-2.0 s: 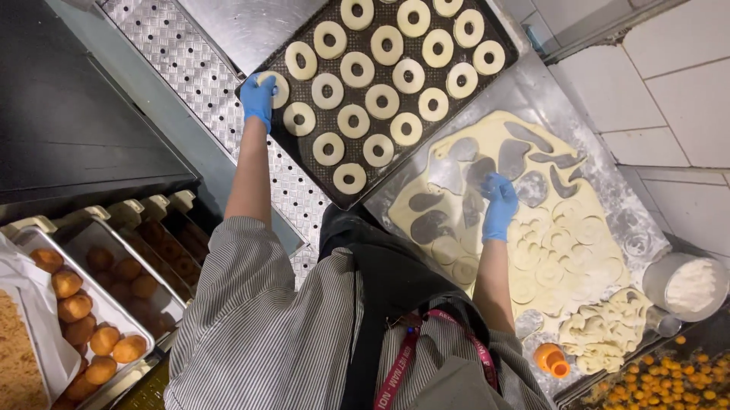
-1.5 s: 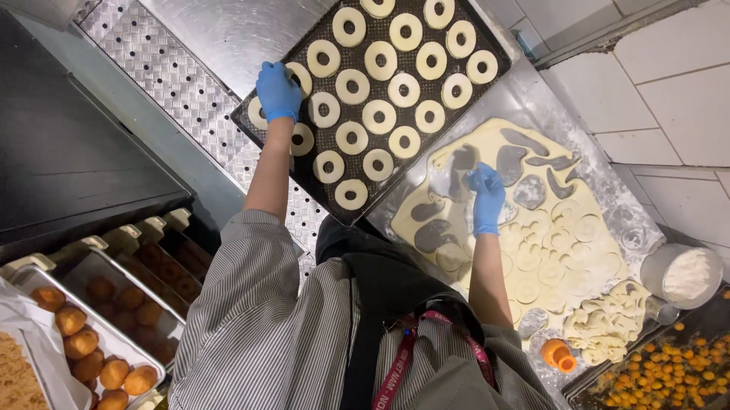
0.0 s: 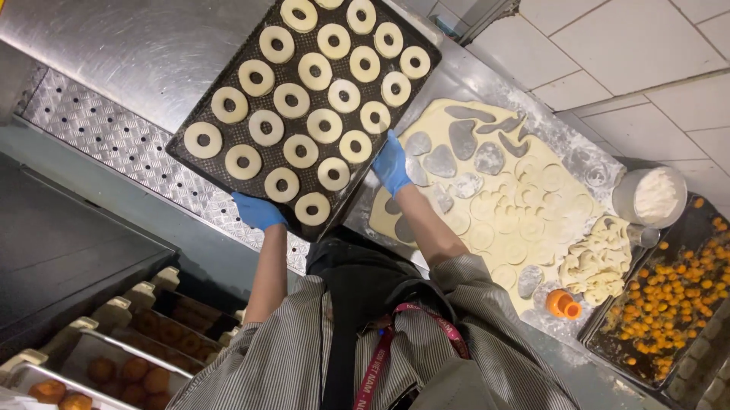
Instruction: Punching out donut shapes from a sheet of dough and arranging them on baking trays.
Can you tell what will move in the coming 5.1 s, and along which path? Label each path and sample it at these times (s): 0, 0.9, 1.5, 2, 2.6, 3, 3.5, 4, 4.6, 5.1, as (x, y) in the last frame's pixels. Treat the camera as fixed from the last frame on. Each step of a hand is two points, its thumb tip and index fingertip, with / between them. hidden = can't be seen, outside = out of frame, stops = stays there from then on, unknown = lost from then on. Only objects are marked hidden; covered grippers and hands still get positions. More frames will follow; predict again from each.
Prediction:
black baking tray: (305, 110) (631, 349) outside (547, 391) (515, 344) (536, 337) (563, 347) hidden hidden hidden
raw dough ring: (203, 140) (502, 172) (529, 287) (512, 280) (485, 237) (515, 233) hidden hidden hidden hidden
raw dough ring: (229, 105) (607, 259) (590, 371) (566, 344) (540, 303) (567, 298) hidden hidden hidden hidden
left hand: (234, 195)/(251, 193) (437, 183)/(427, 187) (521, 264)/(502, 255) (505, 261)/(498, 253) (475, 227)/(467, 215) (502, 226)/(507, 212) (457, 298)/(462, 291) (358, 347)/(349, 336) (341, 317)/(340, 317) (255, 224)/(247, 219)
right hand: (389, 128)/(370, 120) outside/(570, 387) outside outside (438, 401)/(416, 386) (443, 373)/(425, 357) (493, 330)/(476, 310) (545, 364)/(539, 355) (533, 298)/(541, 287) (476, 233)/(467, 241)

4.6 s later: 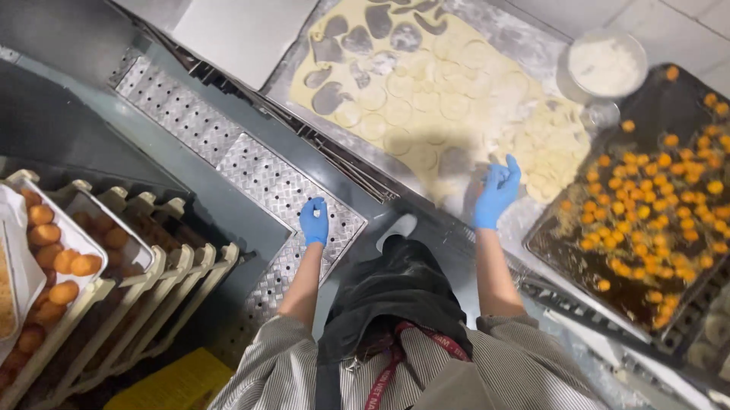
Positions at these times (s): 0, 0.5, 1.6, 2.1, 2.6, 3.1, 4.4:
silver baking tray: (237, 31) (237, 31) (279, 2) (299, 36) (289, 49) (268, 46) (273, 20)
left hand: (320, 200)/(321, 201) (263, 119)/(259, 118) (267, 120)/(259, 128) (262, 153)/(247, 160) (243, 132)/(237, 133) (235, 137)/(227, 143) (229, 118)/(219, 121)
right hand: (494, 169)/(504, 158) (442, 108)/(435, 119) (611, 118)/(618, 113) (674, 126)/(692, 126) (379, 55)/(383, 46) (234, 127)/(224, 101) (454, 122)/(466, 111)

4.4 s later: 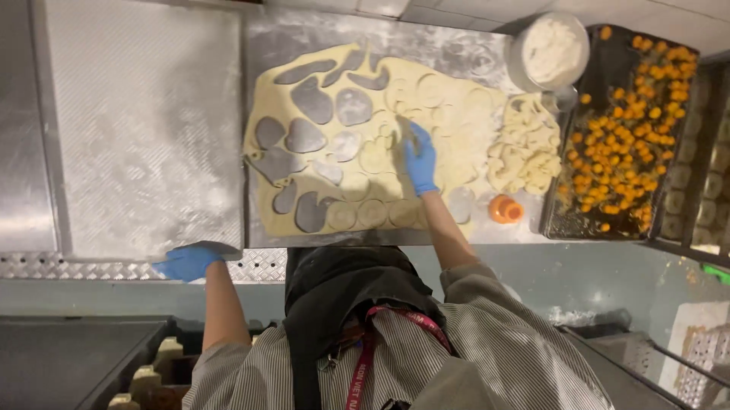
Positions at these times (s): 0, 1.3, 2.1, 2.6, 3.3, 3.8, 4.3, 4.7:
rolled dough sheet: (371, 142) (371, 142) (371, 142) (371, 142) (381, 154) (388, 145) (369, 144) (381, 144)
raw dough ring: hidden (481, 124) (390, 149) (219, 38) (203, 18) stops
left hand: (163, 256)/(151, 264) (386, 142)/(391, 132) (392, 162)/(391, 146) (198, 20)/(199, 15) (413, 65)/(414, 48) (425, 72)/(427, 58) (440, 99)/(429, 93) (449, 98)/(449, 89)
right hand: (406, 140)/(412, 125) (483, 119)/(488, 113) (468, 146)/(470, 145) (489, 173)/(495, 167) (468, 91)/(475, 71) (465, 88)/(470, 81) (457, 96)/(457, 82) (477, 86)/(481, 76)

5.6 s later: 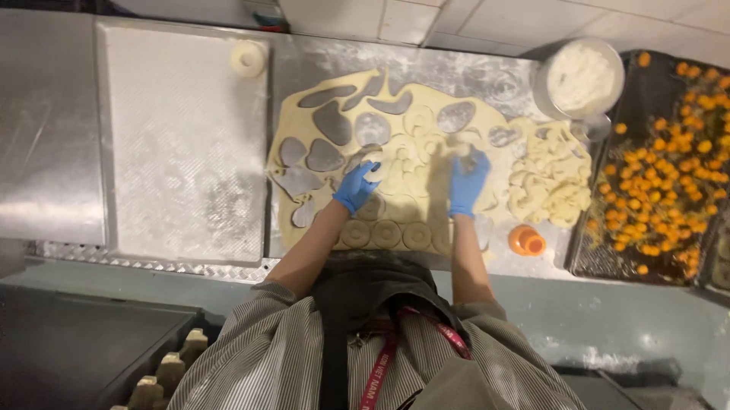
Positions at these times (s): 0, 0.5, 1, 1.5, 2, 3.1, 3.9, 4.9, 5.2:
raw dough ring: (374, 166) (213, 57) (206, 71) stops
raw dough ring: hidden hidden hidden (419, 132) (398, 146) (300, 159) (167, 80) (167, 67) (167, 67)
left hand: (372, 167)/(374, 158) (206, 48)/(198, 37) (301, 129)/(296, 117) (288, 177)/(287, 167) (350, 161)/(352, 152) (287, 154)/(293, 147) (161, 69)/(151, 59) (305, 162)/(305, 151) (328, 183)/(330, 173)
right hand: (455, 158)/(474, 150) (461, 176)/(470, 167) (430, 115)/(440, 96) (413, 128)/(422, 123) (400, 141)/(400, 132) (508, 171)/(521, 167) (471, 225)/(473, 218) (490, 176)/(492, 169) (475, 168)/(479, 160)

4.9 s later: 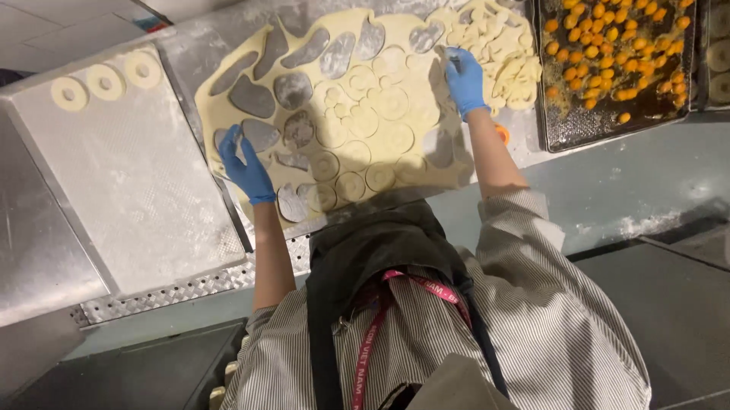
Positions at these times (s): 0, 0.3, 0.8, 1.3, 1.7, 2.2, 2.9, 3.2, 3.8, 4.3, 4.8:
raw dough ring: hidden hidden (403, 90) (402, 111) (392, 117) (300, 144) (43, 136) stops
left hand: (244, 140)/(237, 129) (277, 150)/(274, 139) (308, 128)/(311, 120) (388, 115)/(390, 100) (385, 119)/(392, 109) (286, 144)/(293, 132) (34, 128)/(27, 124) (36, 125)/(25, 125) (269, 133)/(259, 122) (282, 149)/(276, 138) (287, 141)/(286, 131)
right hand: (448, 63)/(447, 52) (433, 61)/(433, 51) (398, 101)/(407, 90) (402, 104)/(402, 92) (390, 122)/(396, 110) (463, 82)/(459, 80) (450, 101)/(442, 109) (450, 113)/(452, 110) (438, 59)/(445, 46) (384, 82)/(392, 61) (398, 79)/(394, 68)

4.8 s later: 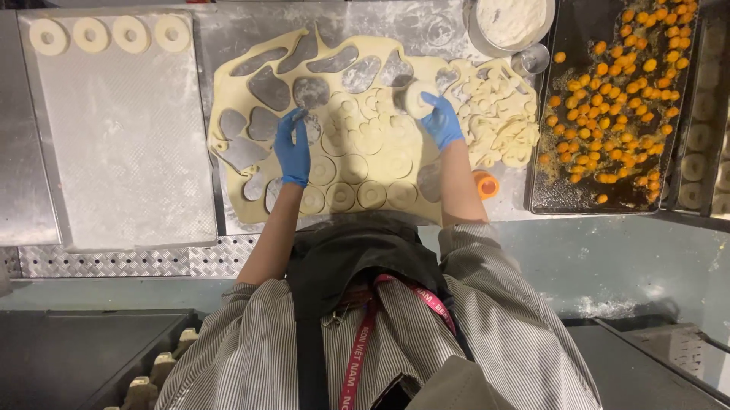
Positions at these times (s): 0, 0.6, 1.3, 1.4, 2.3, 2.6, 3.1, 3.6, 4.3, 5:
raw dough ring: (420, 99) (356, 116) (199, 86) (203, 86) (179, 71) stops
raw dough ring: hidden hidden hidden hidden hidden hidden hidden (360, 108) (351, 132) (239, 107)
left hand: (301, 122)/(302, 112) (353, 116)/(362, 107) (180, 75)/(190, 70) (185, 72)/(197, 73) (345, 131)/(341, 123) (353, 113)/(351, 97) (357, 118)/(347, 108) (364, 111)/(353, 103) (348, 121)/(352, 121) (217, 103)/(228, 93)
right hand: (418, 98)/(416, 87) (381, 109)/(386, 107) (478, 128)/(490, 123) (478, 132)/(488, 129) (413, 114)/(413, 109) (400, 102)/(392, 90) (382, 104)/(378, 94) (366, 117)/(366, 97) (362, 126)/(365, 113) (457, 125)/(476, 114)

